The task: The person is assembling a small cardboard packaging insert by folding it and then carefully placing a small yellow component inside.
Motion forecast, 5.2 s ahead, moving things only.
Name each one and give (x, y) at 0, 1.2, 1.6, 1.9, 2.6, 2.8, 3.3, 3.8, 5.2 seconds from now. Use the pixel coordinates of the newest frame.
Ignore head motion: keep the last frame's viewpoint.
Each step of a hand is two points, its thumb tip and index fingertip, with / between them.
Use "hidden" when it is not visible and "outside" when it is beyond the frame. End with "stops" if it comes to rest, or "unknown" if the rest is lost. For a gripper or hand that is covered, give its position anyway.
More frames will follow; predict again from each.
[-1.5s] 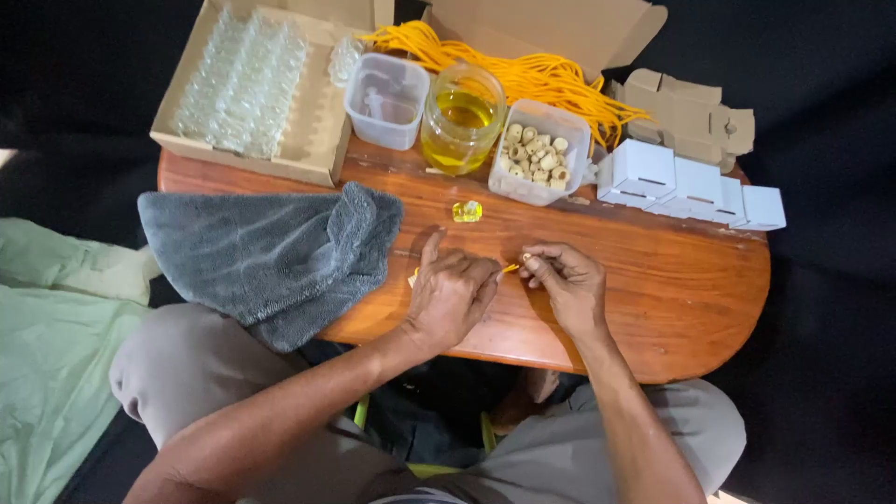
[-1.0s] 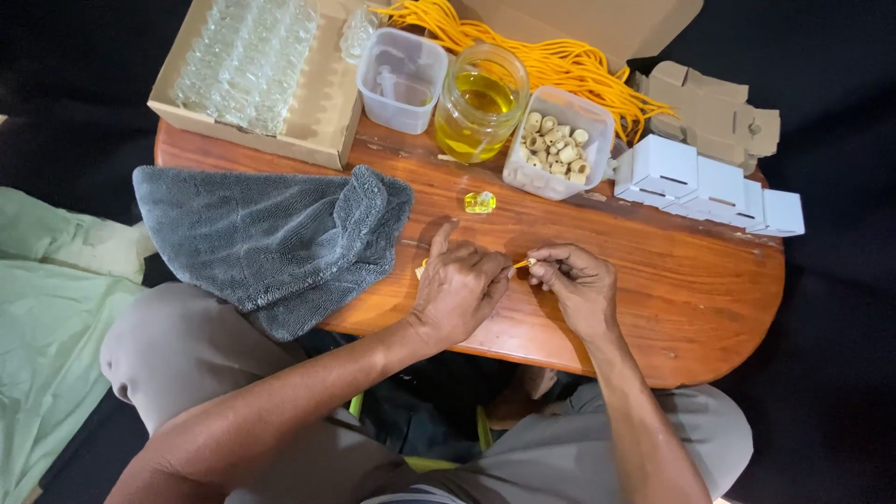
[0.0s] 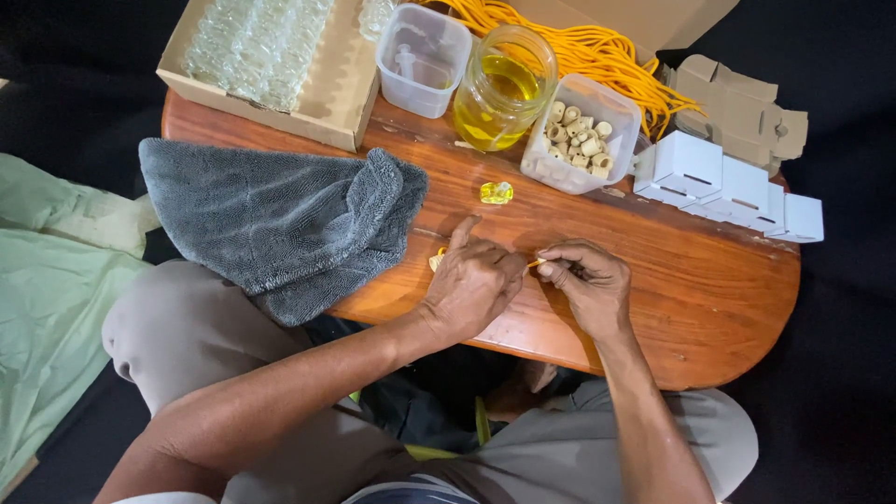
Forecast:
small glass bottle of yellow liquid: (496, 193) (496, 193) (496, 193) (496, 193) (496, 193) (496, 193) (496, 193) (496, 193) (526, 271)
wooden bottle cap: (435, 262) hidden hidden hidden (526, 275) (525, 269) (529, 277) (553, 263) (551, 268)
orange cord: (533, 263) (550, 253) (598, 271) (608, 284) (572, 279) (563, 279) (613, 270) (585, 277) (575, 279)
left hand: (511, 275)/(513, 271) (539, 259)/(538, 251) (532, 257)/(533, 258) (535, 269)/(543, 263) (524, 290)/(532, 266) (525, 284)/(529, 261) (529, 293)/(542, 229) (507, 219)/(475, 187) (531, 282)/(529, 271)
right hand: (541, 265)/(543, 255) (573, 237)/(573, 247) (759, 256)/(735, 265) (740, 258)/(733, 261) (550, 270)/(543, 276) (545, 279)/(540, 271) (529, 290)/(524, 266) (547, 273)/(556, 258) (550, 276)/(552, 265)

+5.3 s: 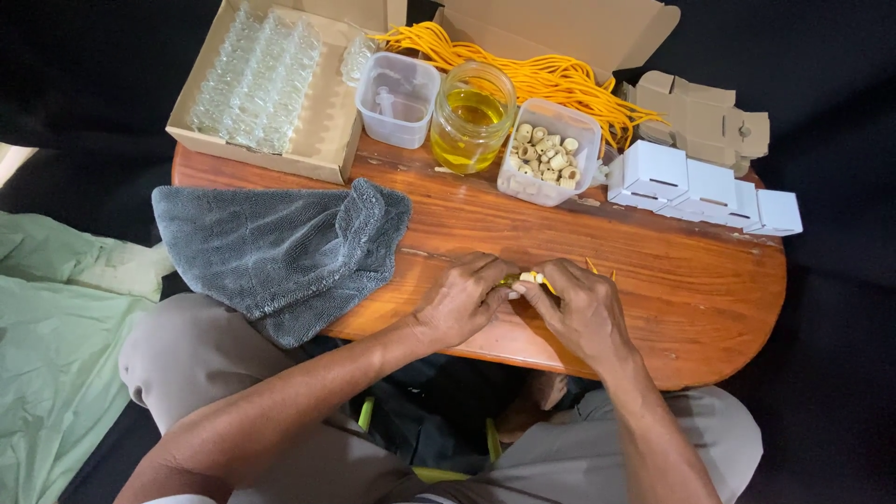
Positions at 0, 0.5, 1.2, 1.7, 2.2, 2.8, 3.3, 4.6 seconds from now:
small glass bottle of yellow liquid: (508, 281) (508, 297) (506, 284) (505, 284) (508, 286) (513, 283) (506, 290) (483, 221)
wooden bottle cap: (528, 277) (526, 286) (528, 280) (526, 280) (526, 282) (536, 281) (528, 285) (501, 217)
orange cord: (550, 286) (582, 260) (555, 285) (551, 281) (549, 287) (555, 289) (539, 289) (584, 224)
left hand: (513, 293)/(512, 280) (511, 291)/(501, 291) (518, 290)/(515, 282) (517, 290)/(519, 277) (517, 293)/(520, 279) (520, 296)/(509, 286) (510, 301)/(512, 277) (491, 233)/(489, 209)
right hand: (525, 282)/(533, 278) (525, 290)/(518, 287) (529, 287)/(522, 267) (531, 287)/(528, 276) (525, 289)/(524, 282) (526, 287)/(533, 277) (520, 287)/(535, 297) (671, 230)/(657, 242)

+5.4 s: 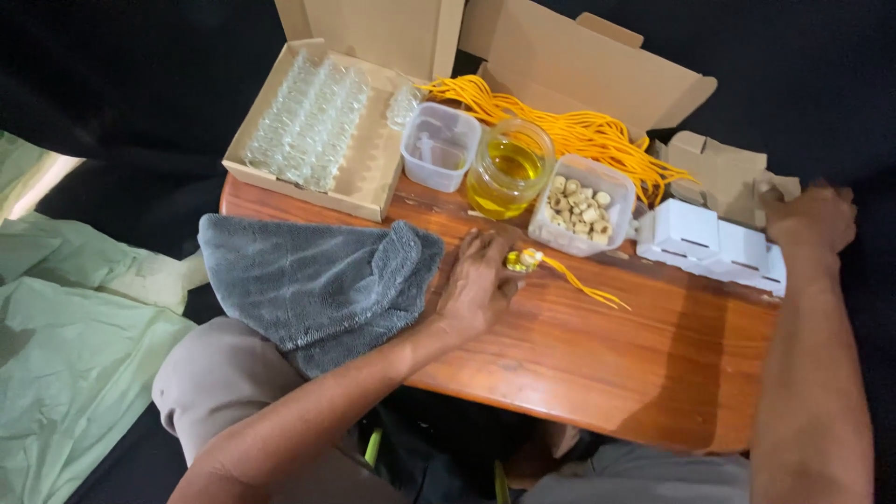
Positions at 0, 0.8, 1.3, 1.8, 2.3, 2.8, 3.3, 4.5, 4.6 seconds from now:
brown and white cardboard box blank: (725, 175) (737, 177) (790, 160) (819, 262) (543, 378) (536, 369) (528, 373) stops
left hand: (515, 283)/(516, 247) (517, 283)/(499, 259) (501, 271)/(504, 256) (524, 304)/(530, 291) (525, 347)/(520, 351) (509, 325)/(505, 314) (516, 353)/(534, 319) (522, 369)/(533, 315) (521, 370)/(533, 315)
right hand: (763, 188)/(812, 194) (813, 171)/(820, 175) (860, 203)/(872, 180) (822, 299)/(883, 275) (606, 311)/(607, 302) (611, 318)/(610, 314) (505, 370)/(520, 320) (493, 414)/(520, 312) (500, 413)/(528, 314)

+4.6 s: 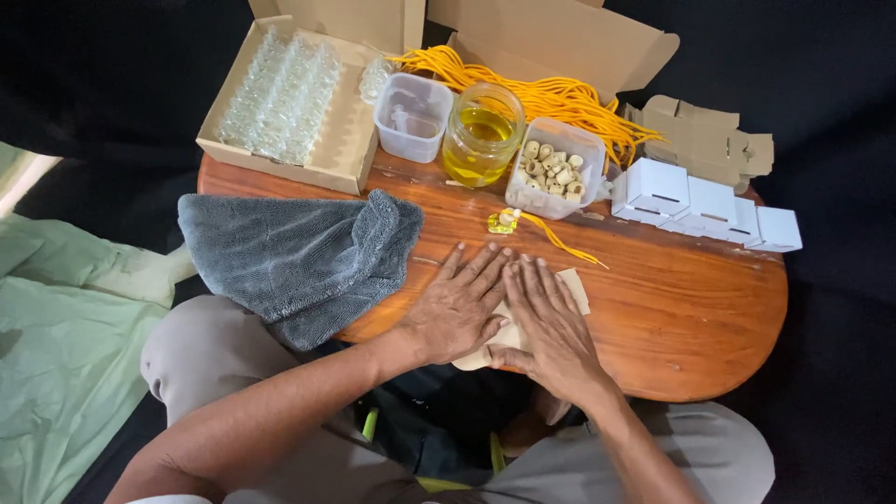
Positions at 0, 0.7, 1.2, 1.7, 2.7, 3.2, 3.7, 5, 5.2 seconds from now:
brown and white cardboard box blank: (510, 319) (509, 319) (513, 305) (489, 334) (490, 313) (504, 309) (501, 311) (514, 318) (509, 315)
left hand: (504, 325)/(513, 273) (506, 331)/(514, 274) (505, 330)/(491, 270) (484, 305)/(501, 275) (488, 290)/(497, 244) (505, 307)/(493, 253) (497, 300)/(491, 244) (501, 311)/(472, 232) (503, 317)/(479, 234)
right hand: (485, 367)/(508, 271) (486, 364)/(517, 269) (505, 340)/(543, 278) (500, 334)/(498, 310) (479, 381)/(501, 290) (487, 348)/(511, 279) (495, 387)/(518, 286) (549, 339)/(575, 285) (520, 331)/(548, 276)

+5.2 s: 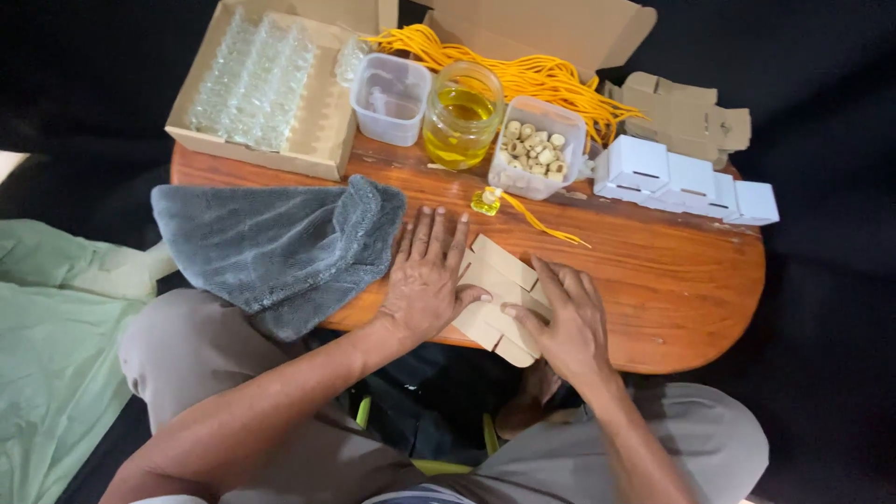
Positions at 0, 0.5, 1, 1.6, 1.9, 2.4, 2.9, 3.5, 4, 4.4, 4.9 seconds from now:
brown and white cardboard box blank: (497, 297) (502, 308) (500, 285) (500, 276) (495, 282) (505, 277) (461, 309) (515, 285) (517, 274) (506, 287) (503, 291)
left hand: (491, 299)/(464, 217) (470, 268)/(456, 198) (459, 241)/(468, 228) (474, 274)/(487, 248) (488, 298)/(490, 247) (474, 301)/(481, 244) (460, 274)/(455, 246) (497, 269)/(496, 241) (482, 263)/(501, 250) (492, 268)/(500, 250) (489, 274)/(496, 247)
right hand: (508, 312)/(535, 256) (533, 299)/(540, 269) (535, 293)/(548, 249) (501, 339)/(510, 271) (479, 349)/(500, 253) (521, 321)/(553, 272) (462, 362)/(462, 280) (547, 293)/(540, 284) (531, 280)/(544, 244) (543, 277)/(540, 251) (535, 275)/(534, 247)

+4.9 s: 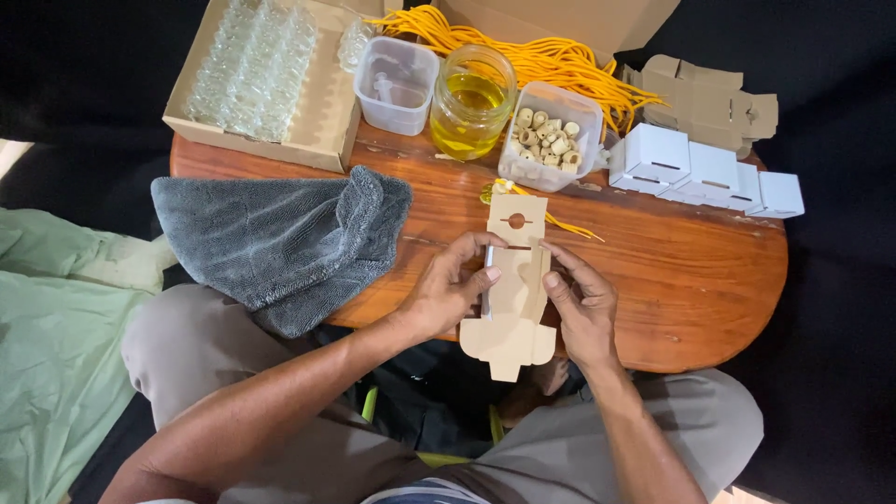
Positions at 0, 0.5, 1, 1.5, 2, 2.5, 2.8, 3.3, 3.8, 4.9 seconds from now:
brown and white cardboard box blank: (512, 287) (508, 313) (511, 316) (510, 320) (511, 315) (515, 309) (521, 322) (511, 303) (517, 300) (512, 280)
left hand: (498, 269)/(505, 241) (502, 284)/(508, 258) (501, 284)/(496, 255) (503, 286)/(509, 255) (500, 280)/(512, 255) (502, 280)/(509, 251) (508, 293)/(512, 261) (491, 287)/(517, 249) (505, 274)/(525, 255) (468, 252)/(482, 236)
right hand: (546, 271)/(545, 242) (548, 275)/(569, 248) (544, 277)/(544, 259) (542, 274)/(543, 256) (558, 269)/(549, 242) (530, 286)/(544, 240) (534, 291)/(523, 255) (492, 334)/(521, 254) (514, 322)/(522, 260) (498, 204)/(497, 175)

